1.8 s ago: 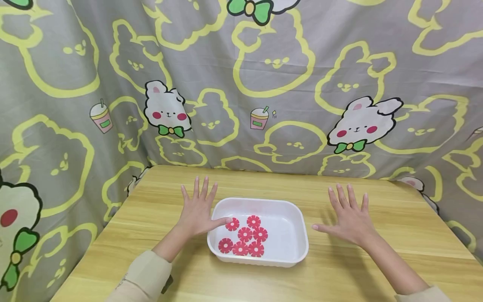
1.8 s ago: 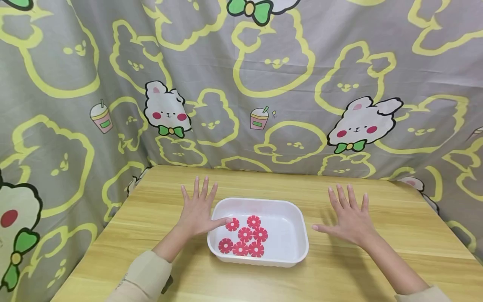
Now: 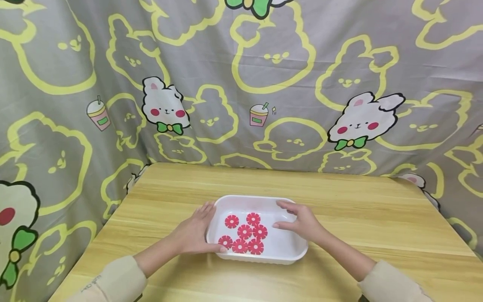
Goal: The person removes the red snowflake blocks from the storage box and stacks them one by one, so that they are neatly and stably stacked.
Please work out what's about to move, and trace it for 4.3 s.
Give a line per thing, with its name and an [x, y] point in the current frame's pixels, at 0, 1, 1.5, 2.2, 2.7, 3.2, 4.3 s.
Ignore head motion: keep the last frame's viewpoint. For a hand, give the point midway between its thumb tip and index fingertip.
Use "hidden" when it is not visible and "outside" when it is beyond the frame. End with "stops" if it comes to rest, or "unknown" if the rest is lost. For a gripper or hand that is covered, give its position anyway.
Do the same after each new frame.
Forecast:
red snowflake block: [260, 232] [260, 232] [260, 231] [262, 228] [267, 222] [283, 220] [320, 226]
right hand: [276, 216] [263, 231] [264, 236] [264, 231] [271, 226] [288, 225] [326, 231]

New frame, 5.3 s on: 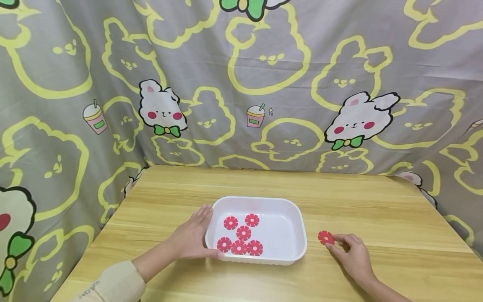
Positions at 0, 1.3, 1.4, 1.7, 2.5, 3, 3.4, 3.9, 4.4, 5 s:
right hand: [332, 245] [307, 213] [304, 212] [287, 211] [261, 208] [254, 215] [254, 219] stops

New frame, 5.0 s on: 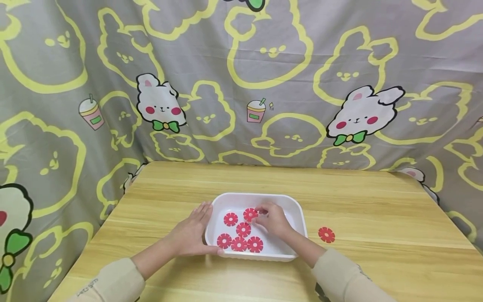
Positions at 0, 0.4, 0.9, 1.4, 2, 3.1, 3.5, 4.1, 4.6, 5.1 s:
red snowflake block: [251, 215] [256, 211] [267, 206] [284, 205] [303, 209] [324, 228] [326, 233] stops
right hand: [255, 217] [259, 214] [271, 209] [289, 209] [309, 214] [330, 232] [333, 238] stops

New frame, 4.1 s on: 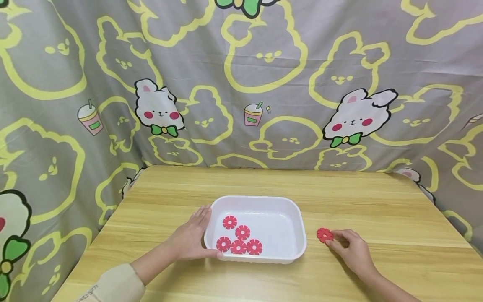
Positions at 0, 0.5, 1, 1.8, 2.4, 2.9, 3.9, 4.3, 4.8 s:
right hand: [331, 240] [331, 241] [331, 240] [317, 210] [286, 207] [259, 211] [244, 233] stops

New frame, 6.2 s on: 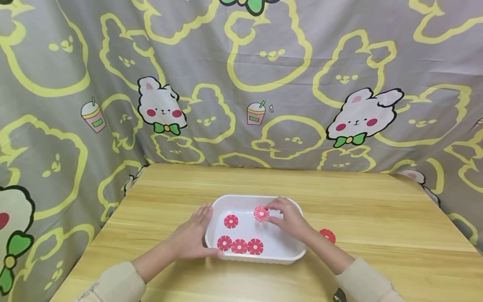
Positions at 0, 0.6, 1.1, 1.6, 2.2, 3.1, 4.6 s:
red snowflake block: [261, 214] [276, 215] [286, 218] [305, 219] [325, 228] [327, 236] [327, 236]
right hand: [264, 216] [281, 218] [292, 222] [311, 224] [332, 232] [333, 240] [327, 217]

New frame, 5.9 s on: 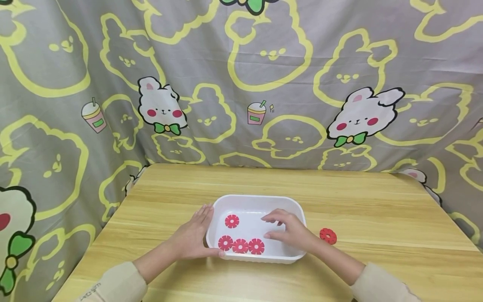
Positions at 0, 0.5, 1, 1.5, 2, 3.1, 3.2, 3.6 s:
red snowflake block: [257, 247] [257, 247] [256, 246] [257, 244] [259, 236] [282, 221] [285, 221] [300, 219]
right hand: [264, 230] [258, 245] [261, 246] [262, 245] [263, 238] [288, 226] [291, 225] [306, 225]

